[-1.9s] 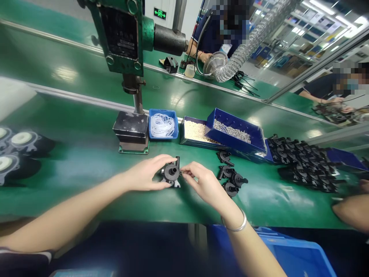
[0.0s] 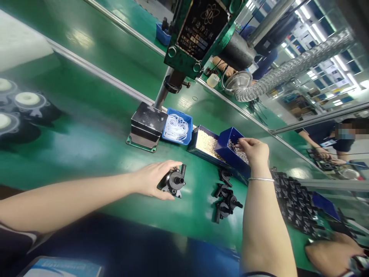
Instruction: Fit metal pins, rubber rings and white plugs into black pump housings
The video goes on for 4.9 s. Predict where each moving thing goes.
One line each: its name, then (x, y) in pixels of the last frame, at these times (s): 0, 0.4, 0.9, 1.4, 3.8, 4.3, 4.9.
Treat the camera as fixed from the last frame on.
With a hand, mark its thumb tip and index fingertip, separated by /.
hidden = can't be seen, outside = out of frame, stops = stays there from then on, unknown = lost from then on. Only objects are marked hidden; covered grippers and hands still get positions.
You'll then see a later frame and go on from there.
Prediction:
black pump housing assembly: (175, 182) (174, 182) (174, 181) (173, 183) (273, 204) (276, 209) hidden
small metal pin: hidden (185, 192) (172, 191) (171, 193) hidden hidden hidden
left hand: (171, 201)/(182, 165) (171, 198)/(183, 166) (170, 197)/(183, 168) (169, 194)/(181, 174) unknown

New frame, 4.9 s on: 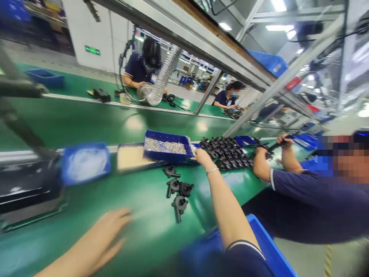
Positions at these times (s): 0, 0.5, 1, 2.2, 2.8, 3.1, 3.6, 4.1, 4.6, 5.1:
thin white shaft pin: hidden hidden hidden hidden hidden hidden (79, 202) (79, 210) (80, 211) (71, 222)
small white plug: hidden hidden hidden hidden hidden hidden hidden hidden (75, 213) (69, 219)
left hand: (121, 238)/(133, 221) (132, 158)/(130, 160) (132, 160)/(132, 163) (93, 255)/(97, 253) (83, 234)/(88, 232) (57, 212)/(72, 212) (61, 205)/(64, 210) (66, 209)/(70, 214) (72, 213)/(71, 215) (67, 219)/(73, 206)
right hand: (192, 149)/(194, 149) (193, 146)/(191, 150) (201, 140)/(198, 144) (149, 183)/(144, 185) (122, 199)/(122, 204) (82, 200)/(83, 193) (79, 206)/(81, 210) (81, 208)/(79, 208) (81, 211)/(77, 215) (75, 224)/(62, 221)

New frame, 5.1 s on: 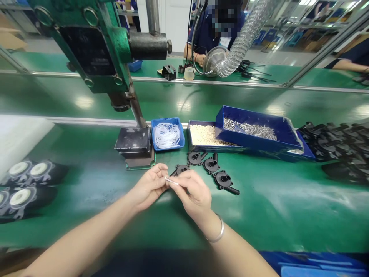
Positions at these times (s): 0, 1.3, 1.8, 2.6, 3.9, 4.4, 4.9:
black pump cover with spout: (182, 170) (179, 180) (166, 170) (165, 169) (170, 180) (163, 182) (176, 172)
black pump body with white rotor: (22, 200) (22, 200) (22, 200) (22, 200) (10, 199) (84, 202) (165, 204)
thin white shaft pin: (172, 182) (196, 158) (184, 164) (170, 174) (157, 196) (162, 190) (166, 184)
small white plug: (166, 178) (198, 154) (182, 161) (168, 171) hidden hidden hidden
left hand: (167, 178)/(166, 169) (186, 195)/(185, 175) (159, 161)/(171, 158) (160, 167)/(169, 158) (54, 208)/(37, 183) unknown
right hand: (173, 184)/(168, 179) (198, 160)/(195, 159) (186, 167)/(182, 167) (174, 179)/(170, 177) (164, 181)/(161, 178) (169, 187)/(164, 183) (181, 174)/(181, 173)

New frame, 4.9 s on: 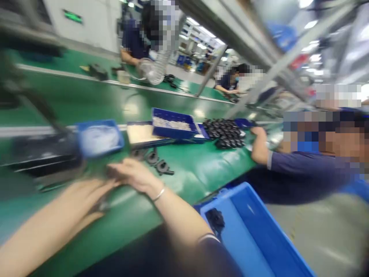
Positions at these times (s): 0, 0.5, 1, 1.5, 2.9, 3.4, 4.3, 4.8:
black pump cover with spout: (117, 172) (112, 167) (92, 181) (101, 190) (35, 130) (33, 136) (120, 191) (125, 190)
black pump body with white rotor: (99, 203) (88, 196) (80, 200) (78, 207) (4, 142) (20, 144) (113, 201) (121, 199)
thin white shaft pin: (102, 186) (107, 179) hidden hidden hidden hidden hidden hidden
left hand: (108, 205)/(120, 182) (106, 209)/(95, 171) (108, 208)/(94, 170) (107, 209)/(102, 185) (52, 149)/(38, 122) (54, 144)/(41, 127) (122, 201)/(121, 185) (125, 199)/(126, 183)
right hand: (116, 170)/(119, 170) (111, 160)/(117, 164) (89, 182)/(95, 180) (89, 193)/(104, 190) unknown

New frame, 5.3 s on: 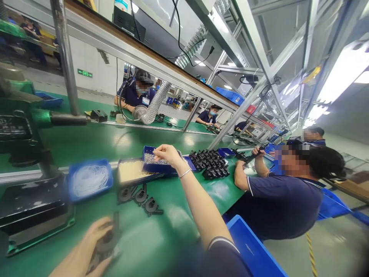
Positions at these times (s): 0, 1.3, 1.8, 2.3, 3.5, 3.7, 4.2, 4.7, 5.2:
left hand: (104, 251)/(110, 229) (90, 232)/(91, 231) (97, 243)/(96, 242) (89, 254)/(95, 252) (108, 255)/(109, 223) (109, 256)/(107, 221) (103, 213)/(105, 214) (105, 217)/(108, 223) (105, 217)/(109, 222)
right hand: (150, 152)/(154, 154) (117, 228)/(117, 224) (121, 227)/(121, 222) (122, 233)/(112, 237) (124, 228)/(119, 232) (126, 220)/(125, 221) (138, 173)/(135, 176) (156, 163)/(159, 163) (158, 151)/(162, 150)

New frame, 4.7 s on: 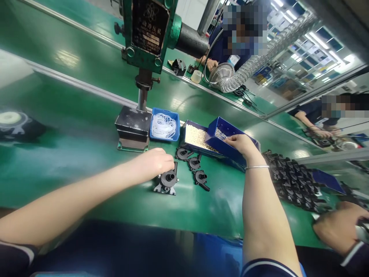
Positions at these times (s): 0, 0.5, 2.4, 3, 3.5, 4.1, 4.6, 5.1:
black pump cover with spout: (169, 178) (169, 178) (255, 192) (276, 190) (282, 189) hidden hidden hidden
black pump body with white rotor: (166, 185) (166, 185) (251, 196) (272, 193) (278, 191) hidden hidden hidden
right hand: (222, 141)/(225, 143) (238, 131)/(243, 131) (246, 202)/(254, 195) (276, 190)/(280, 186) (283, 190)/(288, 188) (271, 172)/(273, 168) (251, 154)/(251, 155) (283, 156)/(274, 157)

